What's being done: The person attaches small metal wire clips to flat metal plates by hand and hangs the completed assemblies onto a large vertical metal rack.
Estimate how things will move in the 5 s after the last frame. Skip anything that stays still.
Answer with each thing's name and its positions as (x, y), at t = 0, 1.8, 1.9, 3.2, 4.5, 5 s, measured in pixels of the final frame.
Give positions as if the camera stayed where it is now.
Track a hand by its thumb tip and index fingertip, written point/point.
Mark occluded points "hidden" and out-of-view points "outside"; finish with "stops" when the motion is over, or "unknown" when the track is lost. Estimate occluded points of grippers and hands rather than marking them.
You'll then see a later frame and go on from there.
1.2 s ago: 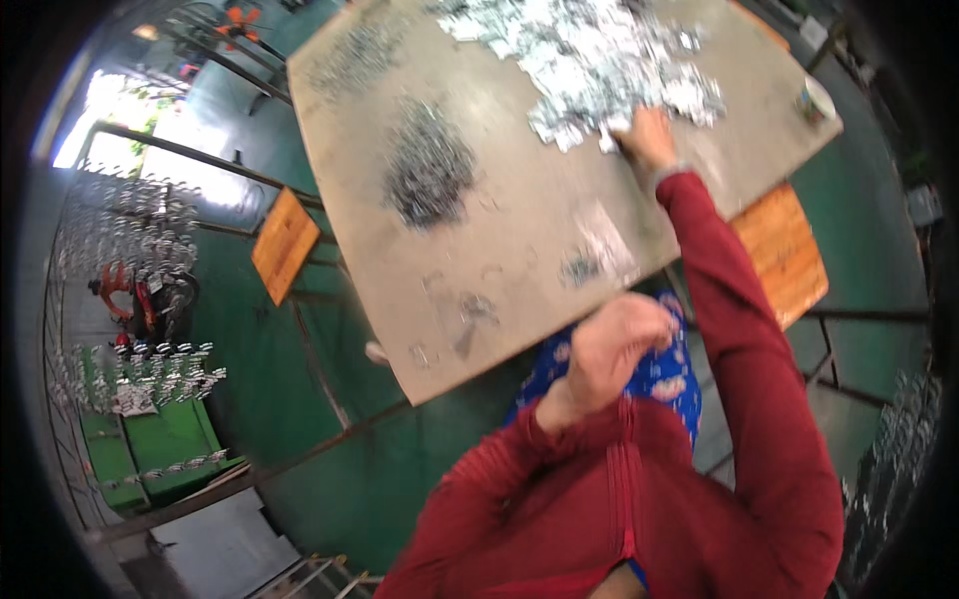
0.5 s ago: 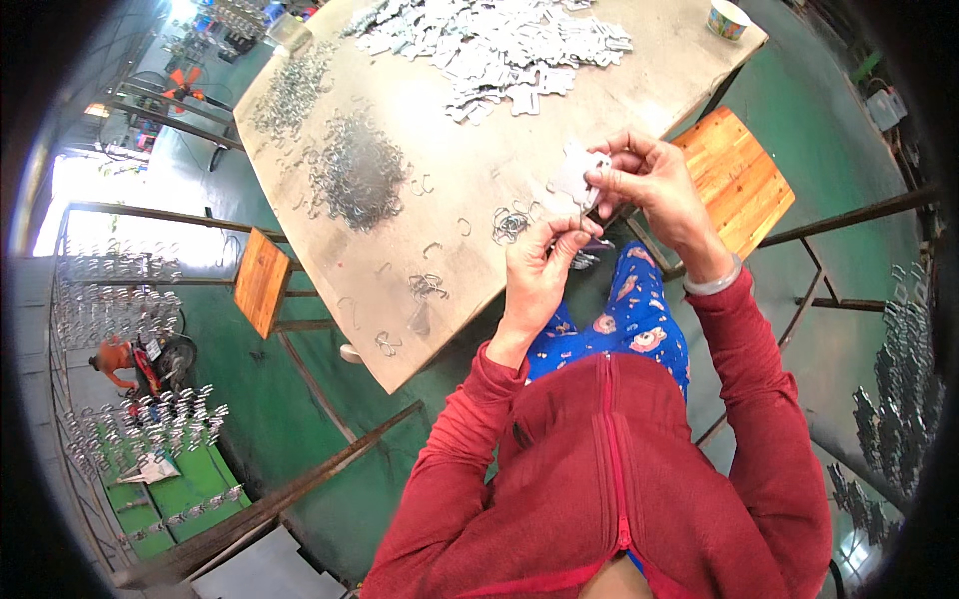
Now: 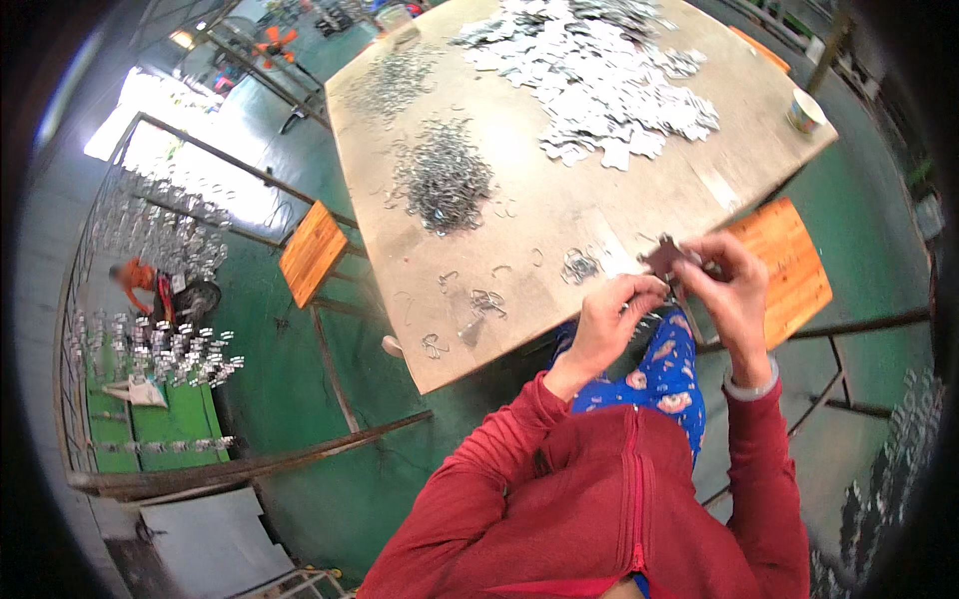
left hand: (654, 298)/(656, 289) (634, 242)/(637, 239) (647, 244)/(649, 241) (681, 275)/(685, 269) (687, 349)/(699, 347) (508, 216)/(499, 219)
right hand: (682, 264)/(684, 245) (679, 297)/(674, 270) (687, 298)/(684, 271) unknown

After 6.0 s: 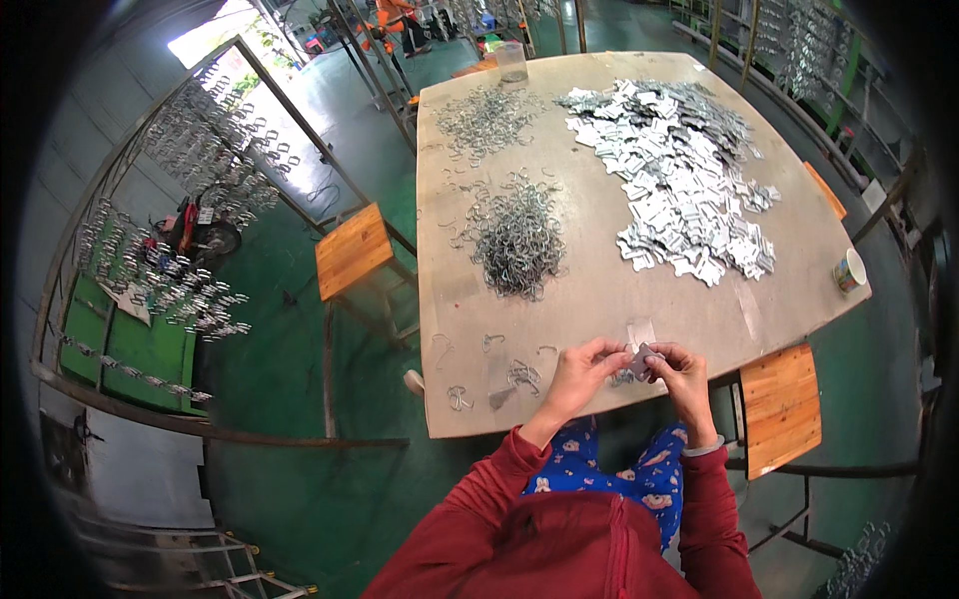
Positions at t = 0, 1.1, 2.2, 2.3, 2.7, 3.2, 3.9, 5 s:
flat metal plate: (641, 361) (662, 376) (652, 404) (651, 405) (662, 417) (662, 393) (661, 430) (655, 430)
flat metal plate: hidden hidden (676, 343) (670, 349) (679, 369) (681, 376) (680, 400) (667, 412)
left hand: (621, 354)/(625, 350) (638, 365)/(641, 361) (651, 394)/(649, 390) (652, 395)/(649, 391) (667, 404)/(663, 401) (568, 309)/(566, 306) (542, 288)/(542, 284) (646, 376)/(651, 373)
right hand: (650, 356)/(646, 347) (679, 362)/(674, 350) (687, 345)/(692, 326) (685, 351)/(691, 334) (690, 372)/(700, 359) (690, 385)/(703, 375) (689, 406)/(701, 396) (677, 418)/(687, 413)

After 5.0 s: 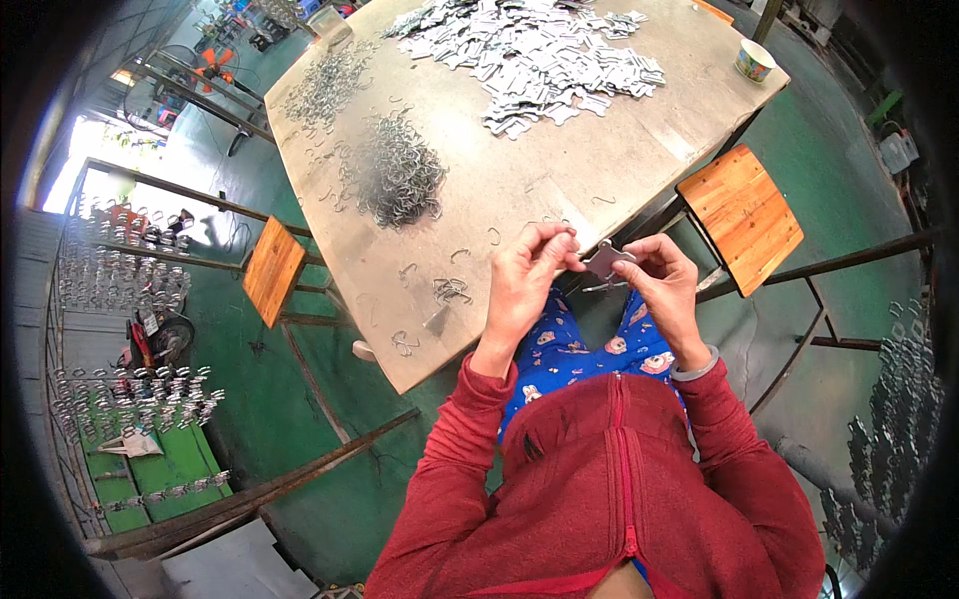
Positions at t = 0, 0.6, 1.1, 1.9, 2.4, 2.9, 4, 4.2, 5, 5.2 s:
flat metal plate: hidden hidden hidden (618, 104) (619, 217) (631, 230) (620, 242) (607, 248) (605, 273) (607, 260)
small wire hook: (575, 249) (602, 254) hidden hidden hidden hidden hidden hidden hidden hidden
small wire hook: hidden hidden hidden hidden hidden hidden hidden (488, 197) (589, 241) (587, 226)
left hand: (559, 234)/(565, 230) (591, 252)/(599, 243) (613, 276)/(616, 267) (618, 287)/(621, 276) (617, 275)/(623, 269) (631, 275)/(634, 272) (447, 202)/(444, 201) (478, 208)/(482, 204) (588, 248)/(596, 243) (583, 239)/(592, 235)
right hand: (619, 263)/(627, 253) (628, 271)/(628, 264) (586, 129)/(591, 130) (633, 135)/(625, 117) (631, 228)/(639, 212) (642, 241)/(654, 228) (633, 253)/(646, 238) (622, 259)/(628, 240) (617, 279)/(622, 263) (620, 269)/(624, 252)

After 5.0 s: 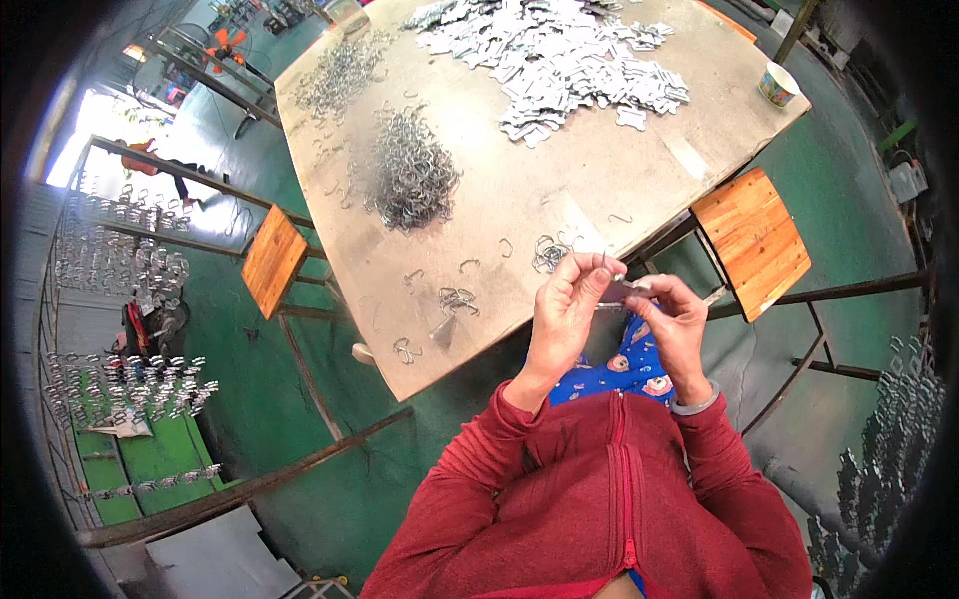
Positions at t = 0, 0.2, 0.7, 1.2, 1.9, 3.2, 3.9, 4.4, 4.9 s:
flat metal plate: (619, 292) (621, 278) (638, 286) hidden hidden hidden hidden hidden hidden
flat metal plate: (631, 117) (631, 117) (631, 117) (620, 110) (641, 168) (602, 258) (623, 298) (645, 298) (637, 273)
small wire hook: hidden hidden hidden hidden hidden hidden (561, 190) (632, 273) (626, 276)
left hand: (606, 268)/(614, 263) (601, 258)/(610, 253) (613, 273)/(617, 269) (628, 298)/(625, 296) (629, 306)/(627, 300) (457, 214)/(446, 207) (546, 205)/(544, 197) (622, 277)/(626, 269) (622, 288)/(623, 283)
right hand: (630, 299)/(636, 283) (634, 289)/(639, 272) (638, 298)/(642, 283) (630, 113)/(632, 127) (658, 169)/(656, 152) (641, 260)/(639, 238) (650, 286)/(648, 268) (650, 292)/(648, 277) (659, 288)/(650, 271)

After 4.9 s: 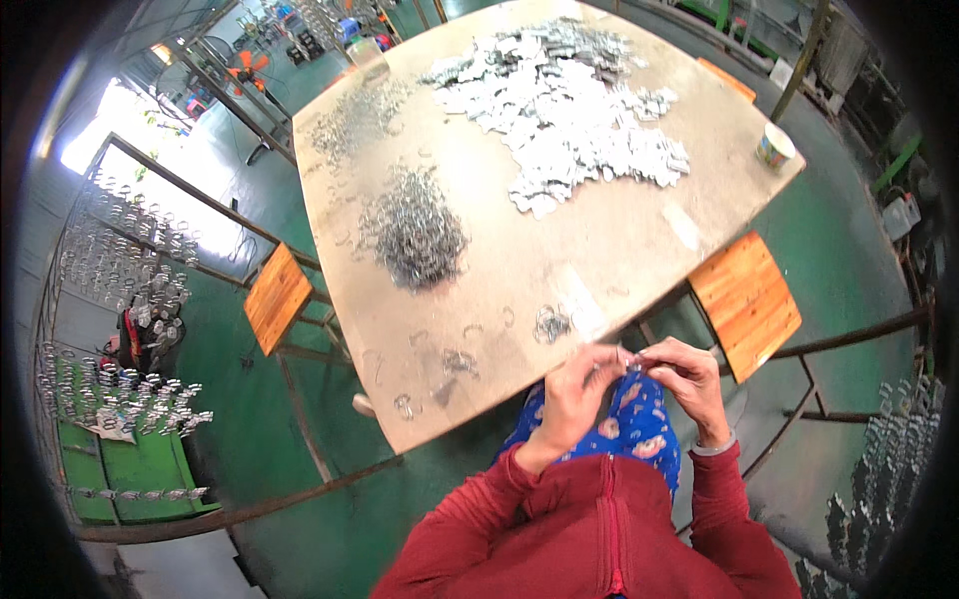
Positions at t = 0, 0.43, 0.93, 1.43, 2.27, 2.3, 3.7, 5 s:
flat metal plate: hidden hidden hidden hidden hidden hidden (643, 348) (619, 359)
bunch of flat metal plates: (655, 159) (655, 159) (655, 159) (638, 179) (616, 220) (617, 220) (613, 231) (613, 231)
left hand: (616, 363)/(618, 359) (619, 384)/(620, 377) (601, 379)/(607, 367) (620, 386)/(621, 379) (644, 416)/(643, 407) (643, 414)/(642, 405) (492, 279)/(488, 268) (621, 343)/(623, 338)
right hand: (651, 362)/(643, 347) (581, 152)/(591, 137) (620, 129)/(649, 114) (626, 164)/(646, 153) (583, 253)/(576, 239) (583, 253)/(577, 239) (649, 348)/(656, 340) (633, 361)/(632, 354)

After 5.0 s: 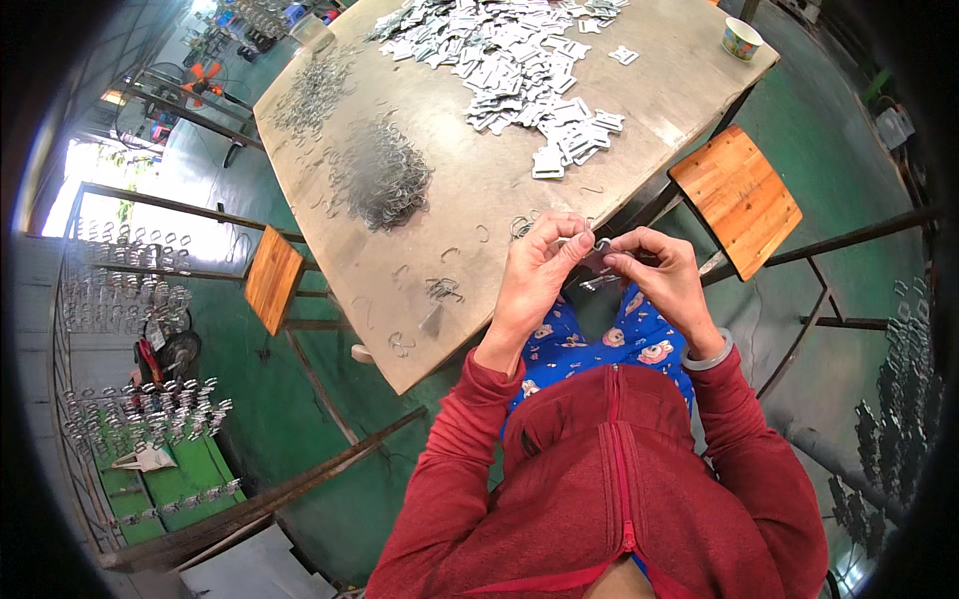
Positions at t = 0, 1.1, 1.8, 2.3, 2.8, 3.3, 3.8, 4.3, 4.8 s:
flat metal plate: hidden (565, 185) (597, 209) (590, 229) (607, 239) (608, 237) (601, 259) (621, 254) hidden
small wire hook: (601, 244) (577, 241) (596, 239) hidden hidden hidden hidden hidden hidden
small wire hook: hidden hidden hidden hidden hidden (527, 190) (602, 243) (603, 237) (613, 234)
left hand: (590, 238)/(593, 234) (573, 254)/(572, 246) (585, 254)/(587, 250) (441, 193)/(433, 211) (411, 216)/(407, 221) (513, 198)/(514, 190) (593, 246)/(592, 239) (602, 254)/(601, 250) (614, 253)/(612, 246)
right hand: (611, 259)/(610, 252) (561, 199)/(558, 176) (596, 221)/(582, 179) (600, 234)/(608, 222) (615, 245)/(621, 234) (611, 242)/(618, 236) (612, 264)/(616, 258) (631, 247)/(624, 235) (589, 152)/(583, 144)

